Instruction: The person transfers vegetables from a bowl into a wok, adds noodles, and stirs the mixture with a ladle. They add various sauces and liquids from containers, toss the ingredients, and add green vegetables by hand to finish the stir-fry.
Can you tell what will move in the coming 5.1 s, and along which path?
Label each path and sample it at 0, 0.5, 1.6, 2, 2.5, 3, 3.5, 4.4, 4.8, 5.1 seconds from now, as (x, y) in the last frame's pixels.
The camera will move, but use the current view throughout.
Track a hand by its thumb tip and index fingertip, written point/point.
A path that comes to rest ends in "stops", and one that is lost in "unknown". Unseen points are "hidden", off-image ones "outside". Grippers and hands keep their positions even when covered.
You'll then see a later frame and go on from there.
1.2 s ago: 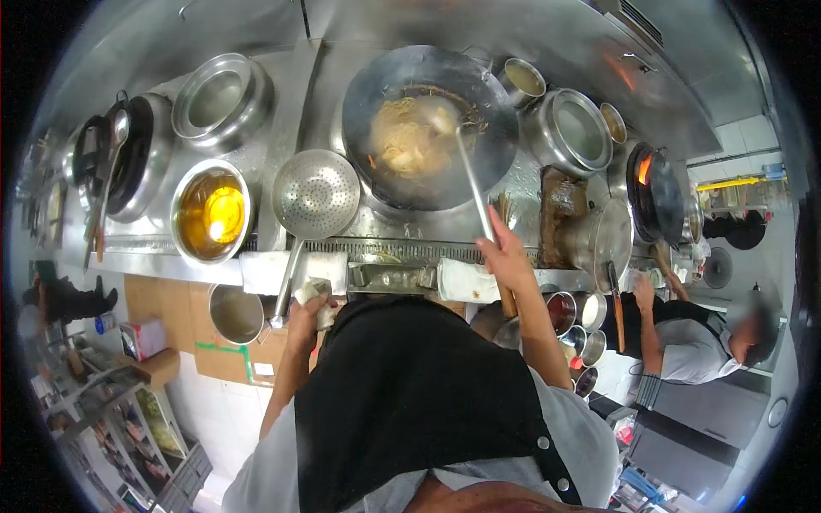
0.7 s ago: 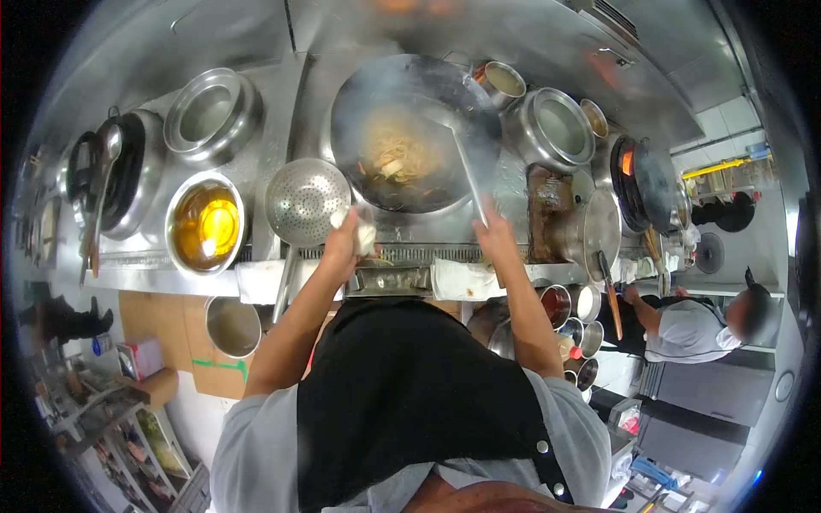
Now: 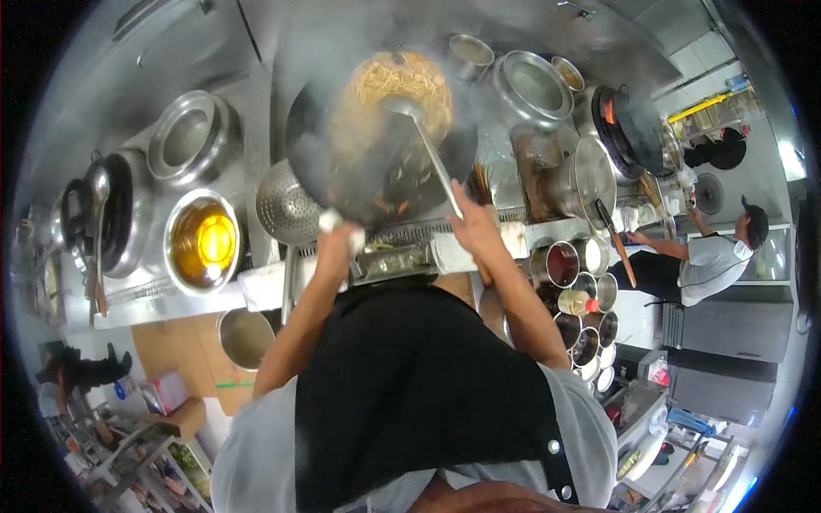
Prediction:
large black wok: (382, 144) (382, 129) (403, 127) (414, 118) (392, 112) (389, 105) (408, 121) (394, 114) stops
steel ladle with wooden grip: (443, 177) (445, 178) (475, 183) (461, 194) (489, 142) (433, 182) (451, 207) (461, 202) (477, 151) (429, 170)
crumpled white cloth: (341, 231) (348, 221) (362, 220) (382, 202) (364, 185) (361, 184) (368, 193) (365, 189) (351, 232) (327, 265)
stir-fried noodles: (394, 109) (388, 103) (380, 126) (386, 133) (386, 128) (392, 133) (392, 144) (385, 113) (385, 115) (390, 119)
left hand: (349, 225)/(352, 225) (356, 213)/(354, 209) (370, 213)/(371, 211) (392, 194)/(389, 194) (371, 178)/(370, 180) (369, 179)/(367, 179) (376, 186)/(376, 187) (371, 180)/(371, 184) (360, 233)/(360, 226) (340, 267)/(340, 262)
right hand: (450, 220)/(457, 185) (454, 219)/(459, 182) (498, 222)/(501, 187) (495, 226)/(485, 192) (490, 166)/(490, 141) (448, 218)/(450, 189) (480, 243)/(472, 209) (482, 250)/(485, 215) (477, 172)/(486, 142) (435, 197)/(442, 163)

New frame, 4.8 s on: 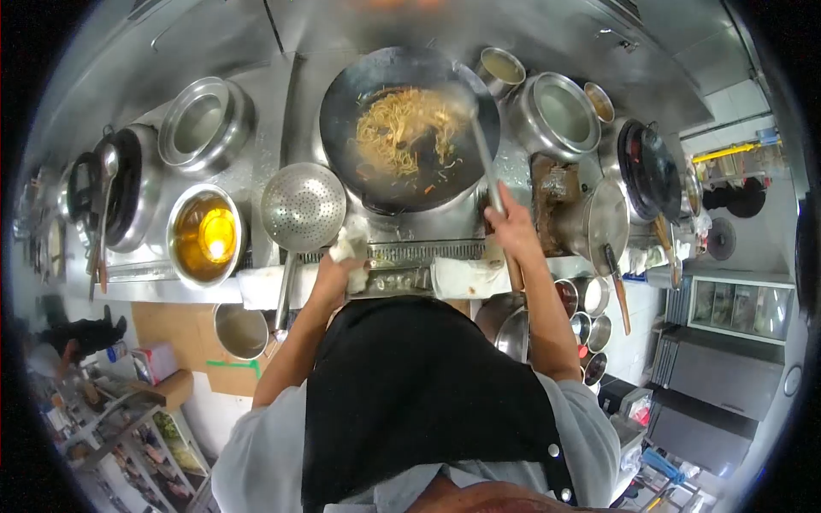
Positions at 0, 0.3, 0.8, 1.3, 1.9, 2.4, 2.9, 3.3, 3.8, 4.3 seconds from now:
large black wok: (409, 131) (409, 131) (409, 131) (402, 166) (401, 153) (406, 129) (406, 129) (406, 129) (409, 137) (410, 142)
steel ladle with wooden grip: (491, 182) (438, 197) (450, 172) (460, 201) (467, 208) (449, 221) (449, 221) (449, 221) (459, 229) (469, 245)
crumpled white cloth: (350, 254) (323, 284) (355, 238) (353, 272) (367, 257) (325, 267) (300, 268) (359, 244) (383, 216) (383, 229)
stir-fried noodles: (403, 127) (407, 133) (401, 132) (415, 148) (407, 125) (402, 134) (402, 134) (402, 134) (405, 138) (399, 165)
left hand: (359, 257)/(361, 249) (335, 288)/(337, 282) (352, 218)/(365, 225) (365, 267)/(364, 263) (375, 247)/(377, 245) (334, 270)/(337, 267) (309, 274)/(313, 267) (346, 218)/(367, 227) (389, 212)/(390, 210) (390, 222)/(390, 223)
right hand: (487, 210)/(501, 178) (439, 232)/(452, 197) (437, 178)/(445, 146) (474, 244)/(483, 205) (484, 260)/(490, 222) (431, 160)/(419, 148) (401, 127)/(374, 120) (545, 347)/(525, 354) (479, 267)/(479, 233) (498, 297)/(493, 261)

